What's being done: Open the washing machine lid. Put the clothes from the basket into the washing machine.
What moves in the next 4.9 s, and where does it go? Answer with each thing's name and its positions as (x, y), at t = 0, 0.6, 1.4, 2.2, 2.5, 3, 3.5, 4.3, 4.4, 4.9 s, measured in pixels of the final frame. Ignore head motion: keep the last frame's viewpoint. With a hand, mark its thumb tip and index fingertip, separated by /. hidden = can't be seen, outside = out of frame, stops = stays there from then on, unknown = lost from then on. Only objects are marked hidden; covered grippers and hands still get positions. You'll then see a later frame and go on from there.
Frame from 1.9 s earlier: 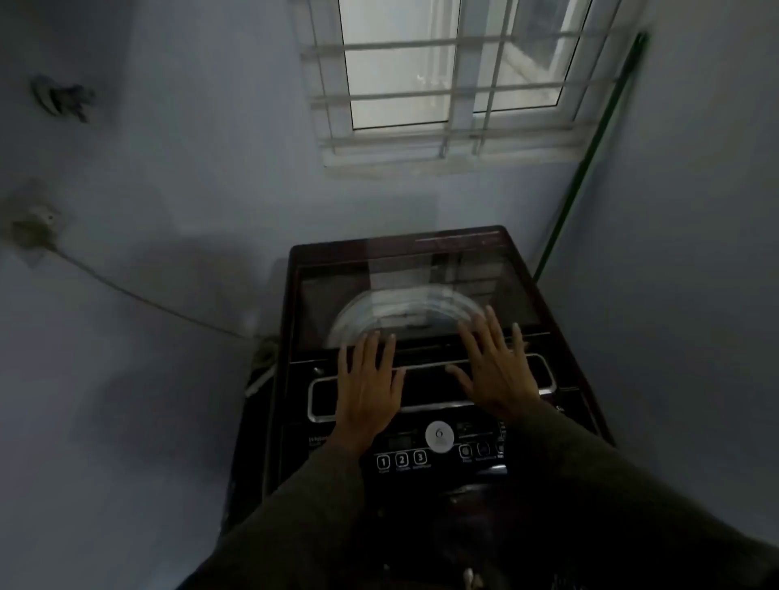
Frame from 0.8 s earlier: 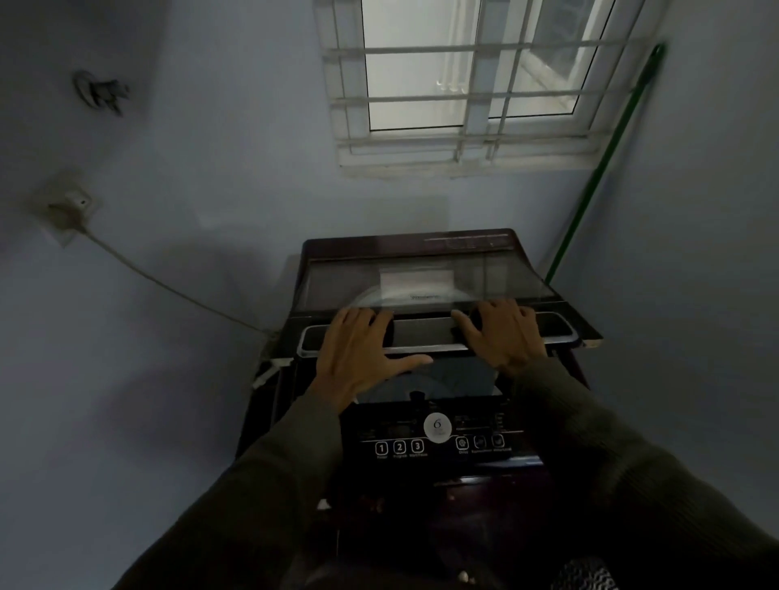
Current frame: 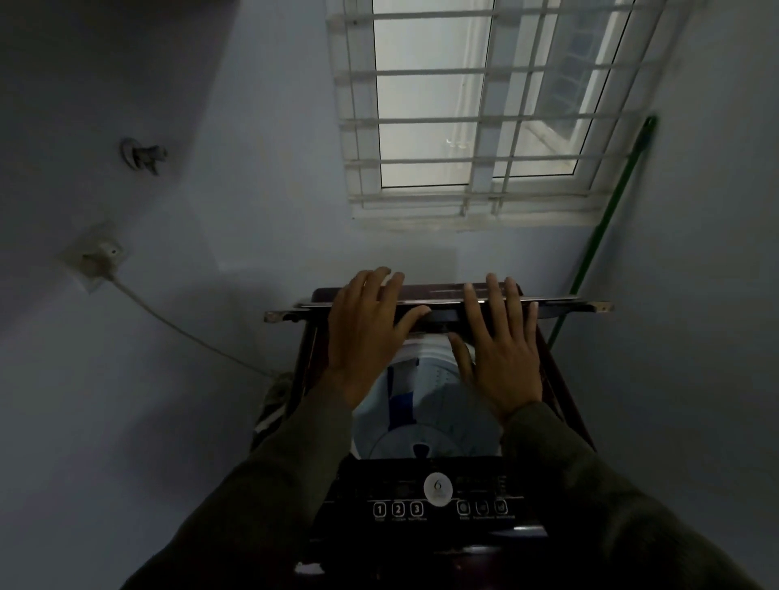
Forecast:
washing machine lid with glass panel: (435, 309) (431, 287) (422, 248) (414, 241) (413, 240) (408, 237) stops
left hand: (422, 304)/(394, 276) (428, 290)/(396, 231) (426, 221)/(394, 163) (420, 203)/(393, 154) (416, 197)/(392, 163) (454, 281)/(446, 254) (549, 414)/(544, 380) outside outside outside
right hand: (455, 334)/(475, 286) (447, 272)/(467, 217) (422, 210)/(451, 151) (412, 193)/(437, 148) (421, 198)/(442, 157) (459, 284)/(487, 251) (555, 418)/(585, 387) outside outside outside

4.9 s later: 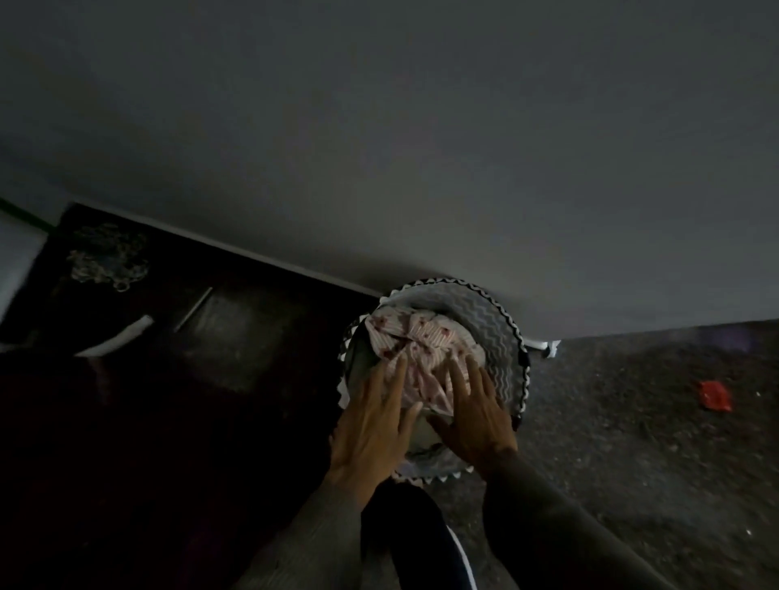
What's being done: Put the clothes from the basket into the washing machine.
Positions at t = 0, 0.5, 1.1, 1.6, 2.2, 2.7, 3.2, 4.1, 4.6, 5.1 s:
pink and white striped garment: (424, 349) (411, 342) (410, 357) (413, 366) (443, 382) (63, 514) hidden hidden outside outside
left hand: (420, 397)/(403, 351) (403, 352)/(383, 328) (397, 338)/(382, 329) (425, 373)/(418, 348) (371, 320)/(413, 360) unknown
right hand: (427, 413)/(453, 356) (414, 368)/(430, 335) (433, 387)/(415, 360) (414, 416)/(438, 357) (470, 426)/(457, 391) (347, 381)/(248, 343) unknown

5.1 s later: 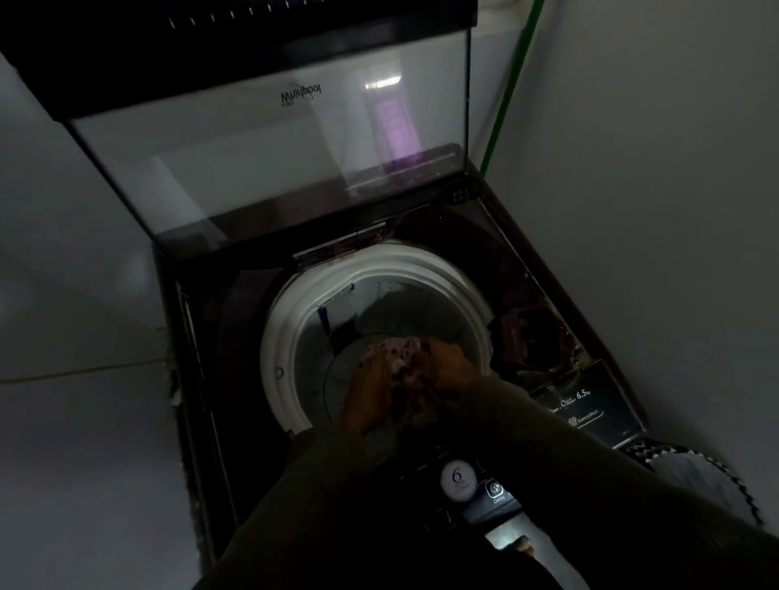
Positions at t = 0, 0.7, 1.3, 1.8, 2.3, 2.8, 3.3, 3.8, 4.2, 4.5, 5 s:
pink and white striped garment: (407, 377) (429, 399) stops
beige garment: (647, 552) (647, 552) (647, 552) (647, 552) (647, 552) (647, 552) (646, 518) (745, 528) outside outside outside
left hand: (394, 379)/(391, 354) (443, 349)/(427, 308) (650, 373)/(630, 310) outside (773, 556)/(746, 511) (635, 528)/(627, 503) (627, 497)/(616, 492) (739, 519)/(695, 502) outside outside outside
right hand: (417, 371)/(420, 359) (462, 346)/(465, 299) (664, 382)/(692, 335) outside (760, 565)/(750, 539) (628, 539)/(656, 522) (633, 527)/(631, 532) (708, 539)/(722, 535) outside outside outside

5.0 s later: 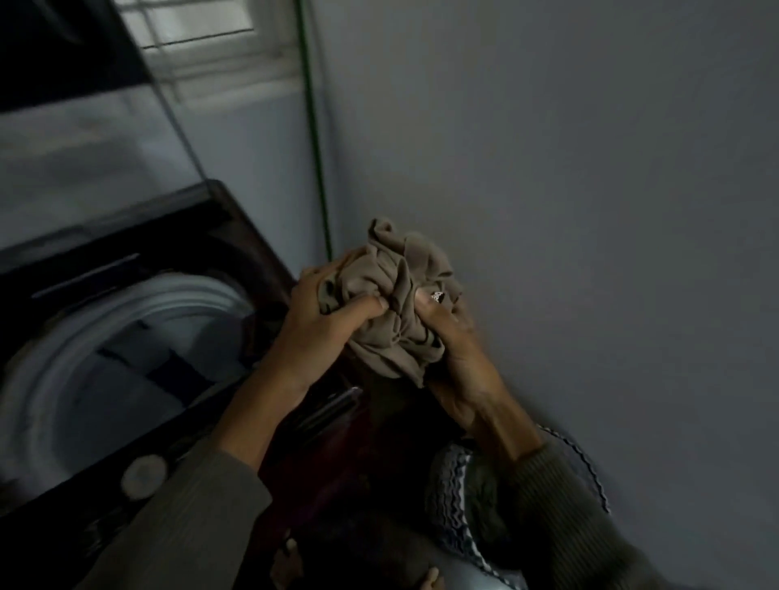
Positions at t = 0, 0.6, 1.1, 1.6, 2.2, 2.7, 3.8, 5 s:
beige garment: (392, 304) (112, 333) (160, 352) (167, 365) (141, 339) hidden hidden hidden
left hand: (388, 301)/(397, 276) (90, 300)/(123, 312) (168, 366)/(165, 357) (169, 381)/(168, 369) (145, 357)/(160, 337) (250, 314)/(250, 280) (526, 464)/(515, 437) (506, 477)/(475, 456)
right hand: (407, 297)/(395, 274) (119, 346)/(148, 302) (144, 374)/(184, 333) (168, 377)/(191, 356) (163, 356)/(188, 312) (257, 313)/(300, 272) (520, 489)/(553, 472) (466, 510)/(479, 506)

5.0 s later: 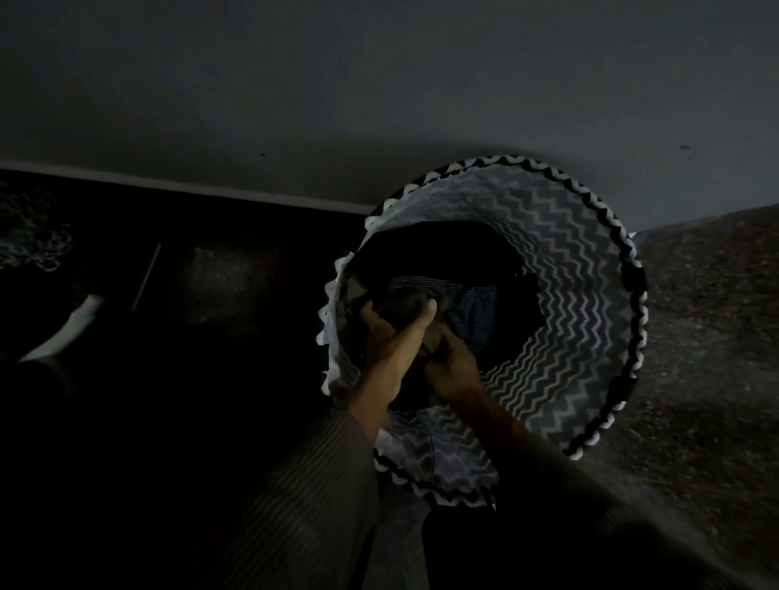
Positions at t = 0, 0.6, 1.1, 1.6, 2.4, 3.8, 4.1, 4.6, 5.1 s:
dark olive green garment: (402, 319) (468, 358) (479, 319) hidden hidden hidden hidden hidden hidden
left hand: (431, 300)/(373, 297) (441, 333)/(456, 344) (410, 281)/(410, 296) (394, 382)/(372, 239) unknown
right hand: (416, 361)/(431, 331) (534, 346)/(494, 337) (490, 340)/(487, 318) unknown

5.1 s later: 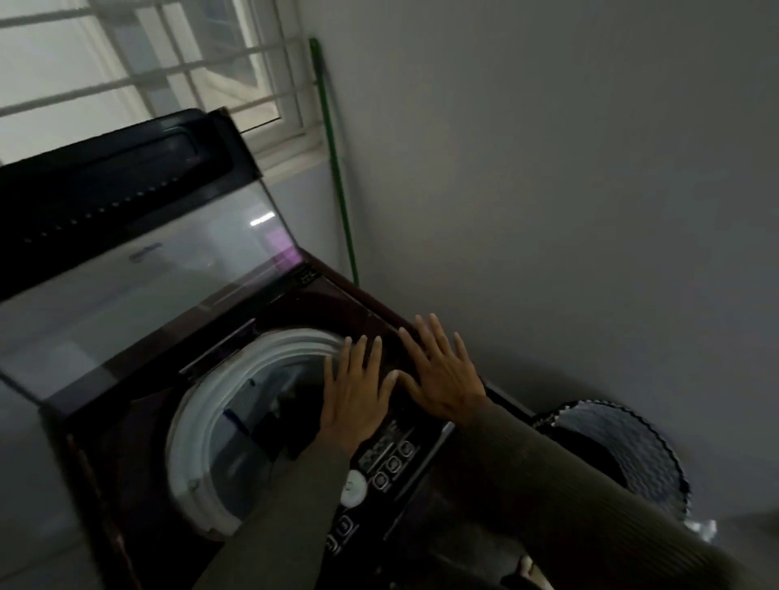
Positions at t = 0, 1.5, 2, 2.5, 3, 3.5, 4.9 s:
navy blue striped garment: (544, 513) (544, 513) (544, 513) (536, 503) (538, 505) (549, 513) (548, 463)
left hand: (394, 368)/(376, 342) (620, 450)/(611, 427) (576, 477)/(548, 448) (591, 466)/(548, 465) (573, 470)/(564, 476) (590, 464)/(593, 461) (580, 425)/(592, 421)
right hand: (397, 368)/(406, 326) (632, 470)/(646, 464) (580, 495)/(603, 486) (567, 491)/(567, 493) (593, 492)/(587, 484) (604, 490)/(596, 480) (612, 443)/(607, 432)

